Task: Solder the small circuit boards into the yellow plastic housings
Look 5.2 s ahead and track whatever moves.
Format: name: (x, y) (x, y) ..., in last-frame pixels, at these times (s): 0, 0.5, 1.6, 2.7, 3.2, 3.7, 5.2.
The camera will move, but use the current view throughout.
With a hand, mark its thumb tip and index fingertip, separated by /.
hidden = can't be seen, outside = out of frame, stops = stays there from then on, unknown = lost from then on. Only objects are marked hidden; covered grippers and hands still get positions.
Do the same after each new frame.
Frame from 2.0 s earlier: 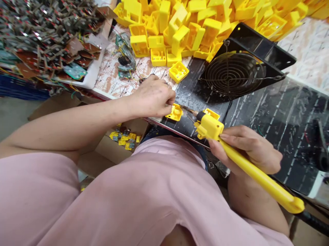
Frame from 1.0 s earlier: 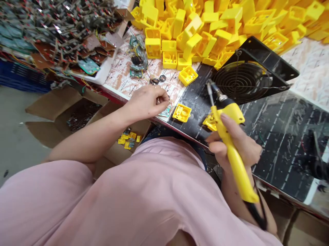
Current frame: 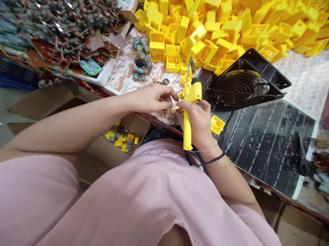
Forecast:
yellow soldering gun: (189, 106) (198, 106) (238, 159) (249, 165) (236, 142) (229, 128) hidden
yellow plastic housing: (187, 114) (186, 112) (187, 117) (188, 116) (187, 116) (144, 126) hidden
yellow plastic housing: (216, 124) (216, 124) (216, 124) (216, 124) (216, 124) (214, 124) (188, 115)
small green circuit board: (174, 105) (184, 99) hidden hidden hidden hidden hidden
left hand: (170, 105)/(175, 106) (177, 107)/(179, 108) (185, 112)/(178, 117) (180, 112)/(175, 113) (182, 108)/(179, 111) (155, 126)/(163, 125) (179, 109)/(179, 110)
right hand: (176, 109)/(174, 104) (183, 112)/(189, 102) (225, 153)/(241, 142) (225, 155)/(228, 158) unknown

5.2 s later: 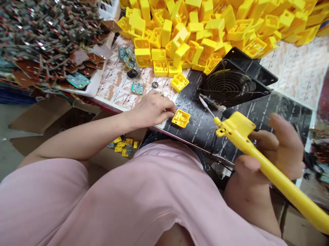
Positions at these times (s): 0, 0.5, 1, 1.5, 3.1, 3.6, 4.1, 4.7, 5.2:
yellow soldering gun: hidden (230, 155) (219, 152) (229, 150) hidden (250, 151) (246, 137) (197, 106) (213, 119)
yellow plastic housing: (181, 118) (181, 118) (181, 118) (178, 127) stops
yellow plastic housing: (179, 82) (179, 82) (179, 82) (179, 82) (179, 82) (179, 82) (182, 110) (181, 112) (179, 113)
left hand: (171, 113)/(171, 114) (174, 111)/(171, 112) (176, 109)/(171, 112) (175, 111)/(173, 113) (174, 106)/(173, 105) (170, 82)/(175, 88) (182, 102)/(192, 96) (145, 97)/(143, 100) (167, 105)/(170, 106)

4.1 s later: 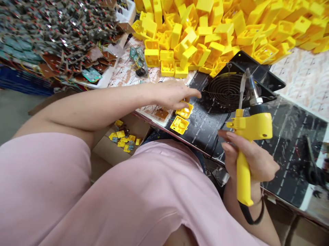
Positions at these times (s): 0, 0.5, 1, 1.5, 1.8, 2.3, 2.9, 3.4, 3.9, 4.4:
yellow soldering gun: (246, 140) (199, 107) (213, 119) (239, 154) (218, 153) (215, 151) (235, 151) (228, 148) (218, 145) (224, 144)
left hand: (185, 102)/(196, 97) (150, 95)/(148, 98) (170, 104)/(173, 105) (171, 108)/(170, 109) (172, 110)/(169, 109) (172, 109)/(169, 110) (174, 108)/(174, 107) (176, 104)/(176, 105) (175, 107)/(173, 107) (173, 107)/(173, 108)
right hand: (218, 138)/(225, 130) (184, 118)/(186, 109) (194, 126)/(199, 107) (226, 144)/(244, 132) (204, 145)/(214, 148) (199, 146)/(206, 151) (218, 141)/(242, 132) (213, 139)/(234, 129) (204, 135)/(214, 142) (207, 135)/(217, 141)

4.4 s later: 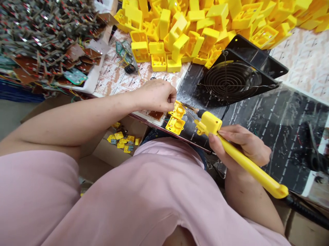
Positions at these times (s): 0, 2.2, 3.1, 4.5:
yellow soldering gun: (223, 140) (247, 140) (221, 129) hidden
yellow plastic housing: (159, 62) (192, 122) (178, 117) (178, 117)
yellow plastic housing: (174, 64) hidden (202, 126) (201, 123)
left hand: (168, 104)/(168, 105) (181, 121)/(190, 120) (136, 80)/(148, 77) (168, 110)/(168, 112)
right hand: (205, 132)/(216, 138) (224, 143)/(235, 124) (196, 127)/(208, 120) unknown

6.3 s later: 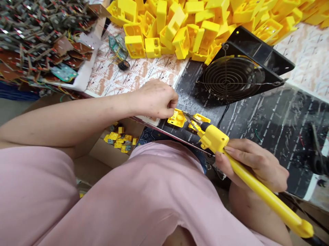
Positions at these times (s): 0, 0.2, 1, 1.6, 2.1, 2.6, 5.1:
yellow soldering gun: (229, 156) (229, 156) (233, 161) (223, 162) (224, 161) (248, 146) (236, 162)
yellow plastic housing: (199, 123) (199, 123) (199, 123) (199, 123) (199, 123) (199, 123) (181, 118)
left hand: (169, 110)/(168, 110) (170, 110)/(169, 110) (169, 116)/(167, 120) (169, 119)/(165, 120) (169, 118)/(164, 119) (169, 117)/(164, 119) (174, 108)/(174, 111)
right hand: (214, 147)/(225, 155) (212, 146)/(222, 147) (215, 154)/(226, 147) (207, 158)/(214, 162) (207, 157)/(216, 159) (217, 149)/(221, 134) (216, 152)/(236, 147)

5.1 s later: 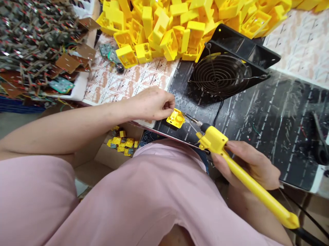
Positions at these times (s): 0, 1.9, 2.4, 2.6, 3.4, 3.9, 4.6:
yellow soldering gun: (228, 159) (237, 149) (232, 153) (230, 155) (223, 161) (228, 163) (233, 164)
left hand: (168, 109)/(169, 112) (154, 111)/(153, 104) (148, 113)/(152, 111) (162, 115)/(166, 116) (168, 116)/(166, 119) stops
right hand: (210, 149)/(227, 144) (217, 144)/(243, 129) unknown

